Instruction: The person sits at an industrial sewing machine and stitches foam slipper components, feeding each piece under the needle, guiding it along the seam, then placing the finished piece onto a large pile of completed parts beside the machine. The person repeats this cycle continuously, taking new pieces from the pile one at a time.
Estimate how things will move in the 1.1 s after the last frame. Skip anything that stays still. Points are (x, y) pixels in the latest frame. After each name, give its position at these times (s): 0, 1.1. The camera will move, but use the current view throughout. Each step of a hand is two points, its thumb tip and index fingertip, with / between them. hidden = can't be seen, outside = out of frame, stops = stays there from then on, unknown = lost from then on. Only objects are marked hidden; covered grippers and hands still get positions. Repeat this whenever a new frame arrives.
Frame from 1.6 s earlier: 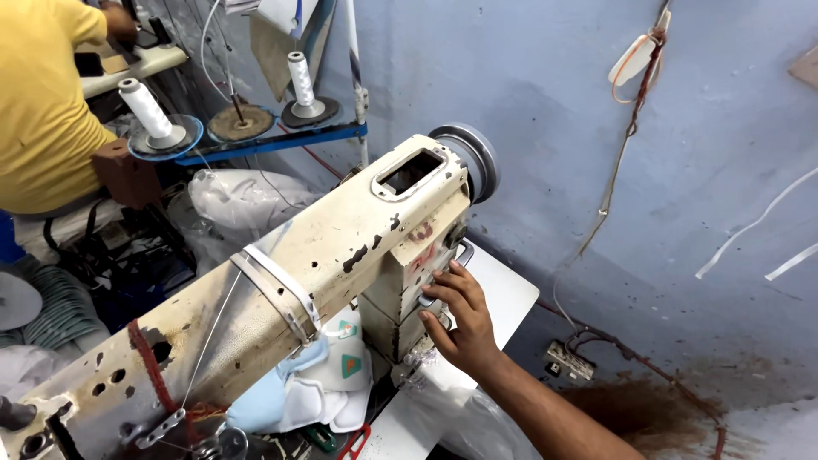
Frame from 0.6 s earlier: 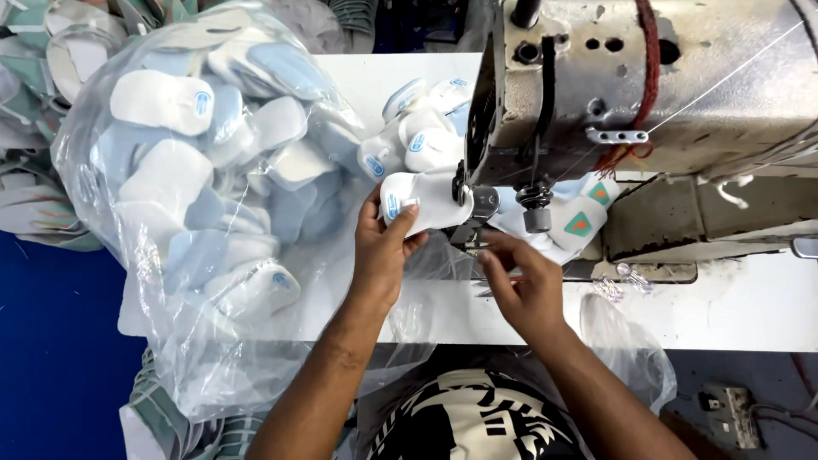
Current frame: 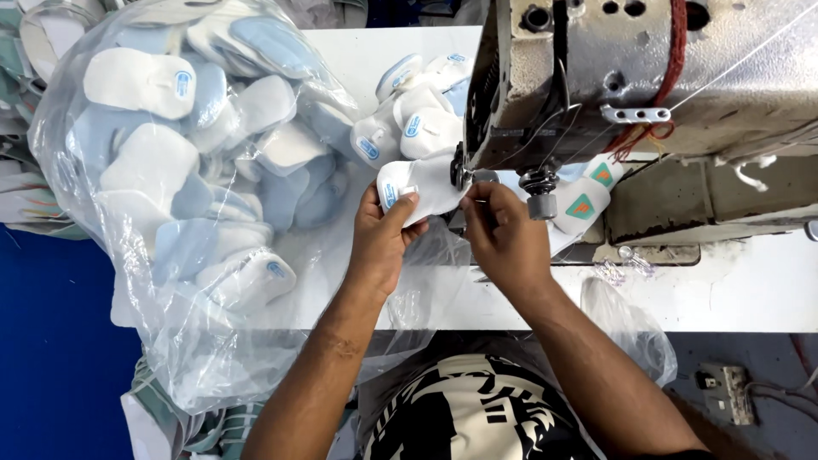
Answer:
white foam shoe piece with blue logo: (422, 187) (439, 213)
left hand: (411, 195)/(405, 179) (437, 232)/(436, 218)
right hand: (465, 204)/(469, 199) (589, 261)/(594, 248)

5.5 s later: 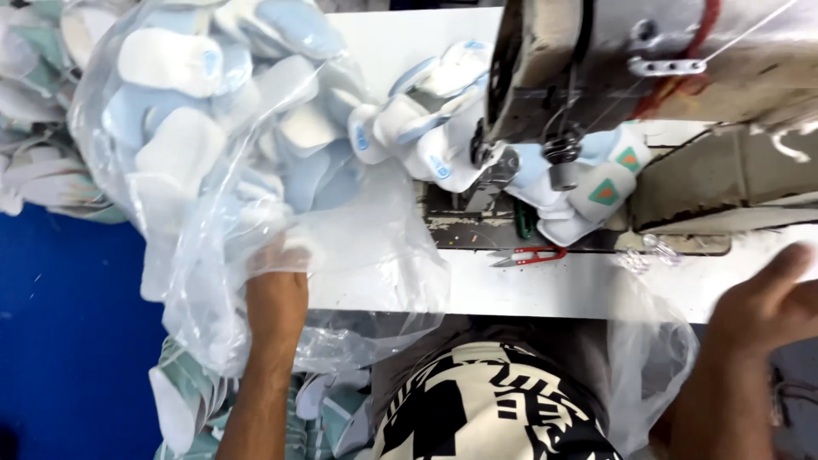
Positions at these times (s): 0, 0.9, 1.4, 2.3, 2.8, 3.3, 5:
white foam shoe piece with blue logo: (286, 250) (472, 269) (471, 260) (474, 260) (484, 275) (470, 258) (458, 163)
left hand: (301, 262)/(304, 247) (480, 290)/(479, 252) (474, 310)/(462, 240) (483, 298)/(490, 264) (499, 304)/(506, 288) (487, 289)/(484, 264) (478, 194)/(480, 153)
right hand: (797, 251)/(812, 244) (520, 285)/(501, 277) (512, 295)/(514, 267) (507, 309)/(512, 291) (509, 297)/(524, 296) (511, 297)/(525, 292) (674, 196)/(701, 184)

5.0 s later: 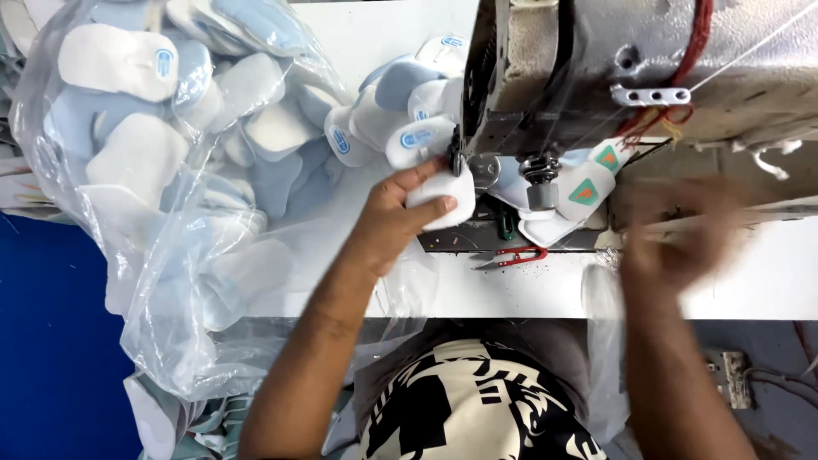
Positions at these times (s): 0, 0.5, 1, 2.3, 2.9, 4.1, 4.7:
white foam shoe piece with blue logo: (431, 172) (431, 164) (415, 188) (437, 215) (445, 192) (434, 157) (434, 157)
white foam shoe piece with blue logo: (249, 268) (249, 268) (249, 268) (249, 268) (249, 268) (420, 329) (458, 283)
left hand: (453, 204)/(453, 161) (451, 194)/(458, 146) (460, 198)/(438, 162) (442, 229)/(442, 220) (454, 202)/(450, 193) (413, 341)/(440, 331) (480, 307)/(483, 281)
right hand: (643, 199)/(669, 188) outside/(814, 238) outside/(804, 252) outside outside (505, 313)/(492, 320) (494, 286)/(485, 283)

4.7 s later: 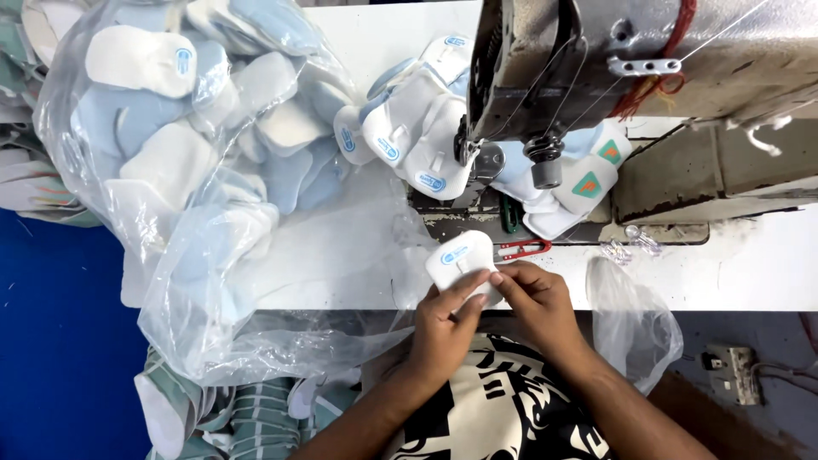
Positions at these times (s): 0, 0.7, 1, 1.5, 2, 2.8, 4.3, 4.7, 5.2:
white foam shoe piece with blue logo: (464, 268) (445, 181) (444, 185) (441, 156) (441, 130) (419, 153) (439, 195) (440, 170) (431, 154)
left hand: (485, 299)/(488, 273) (474, 202)/(454, 165) (476, 206)/(447, 166) (457, 196)/(458, 145) (462, 180)/(458, 123) (466, 189)/(434, 143) (450, 213)/(453, 200) (448, 183)/(452, 178) (447, 157)/(434, 142)
right hand: (498, 279)/(490, 277) (480, 176)/(496, 183) (546, 188)/(562, 173) (789, 226)/outside (814, 209)/outside (810, 205)/outside (804, 208)/outside outside (752, 245)/(760, 234)

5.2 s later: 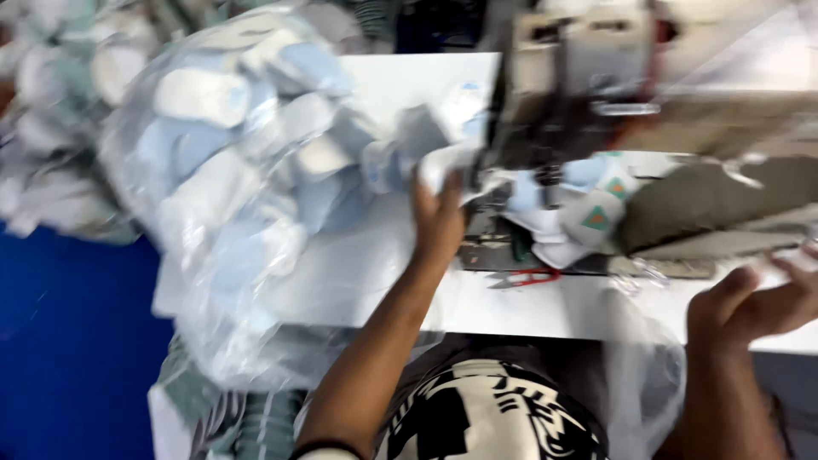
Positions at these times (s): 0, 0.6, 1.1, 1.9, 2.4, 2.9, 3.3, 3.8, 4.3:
white foam shoe piece with blue logo: hidden hidden (360, 251) (473, 287) (466, 283) (484, 288) (468, 225) (455, 181) (454, 172)
left hand: (462, 175)/(450, 162) (358, 254)/(347, 225) (367, 251)/(357, 237) (458, 283)/(469, 275) (455, 285)/(440, 258) (507, 318)/(501, 278) (508, 240)/(471, 202) (468, 212)/(467, 167) (463, 209)/(474, 158)
right hand: (745, 264)/(755, 254) (535, 319)/(536, 318) (517, 331)/(518, 331) (503, 299)/(497, 288) (496, 305)/(492, 292) (516, 282)/(507, 283) (498, 205)/(497, 202) (587, 203)/(597, 199) outside

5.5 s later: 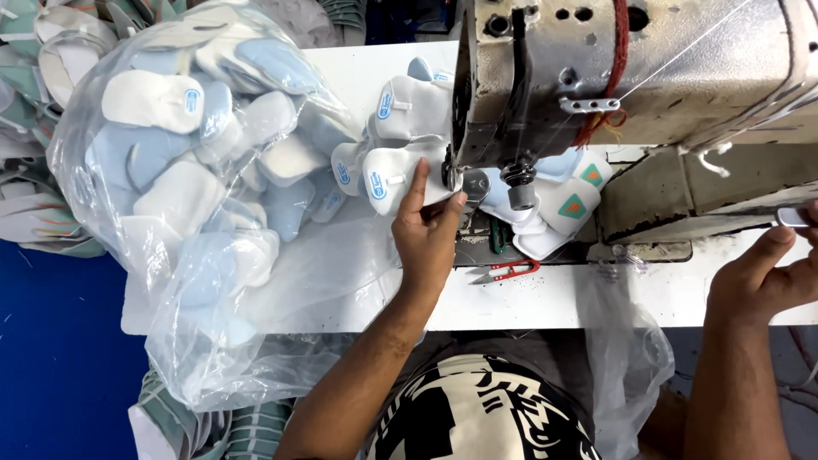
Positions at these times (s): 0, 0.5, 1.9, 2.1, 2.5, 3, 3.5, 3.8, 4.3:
white foam shoe piece with blue logo: (409, 178) (411, 174) (433, 214) (432, 216) (434, 212) (437, 192) (427, 181) (453, 172) (453, 180)
left hand: (460, 200)/(425, 162) (404, 183)/(395, 169) (441, 241)/(439, 225) (441, 240)/(438, 225) (440, 239)/(437, 222) (443, 214)/(443, 206) (421, 200)/(405, 183) (433, 184)/(432, 167) (338, 254)/(333, 229)
right hand: (784, 226)/(801, 211) (791, 225)/(809, 215) (486, 234)/(487, 214) (473, 214)/(475, 198) (503, 288)/(513, 278) (800, 223)/(797, 212) (723, 249)/(750, 231) (514, 312)/(514, 307) (484, 339)/(485, 333)

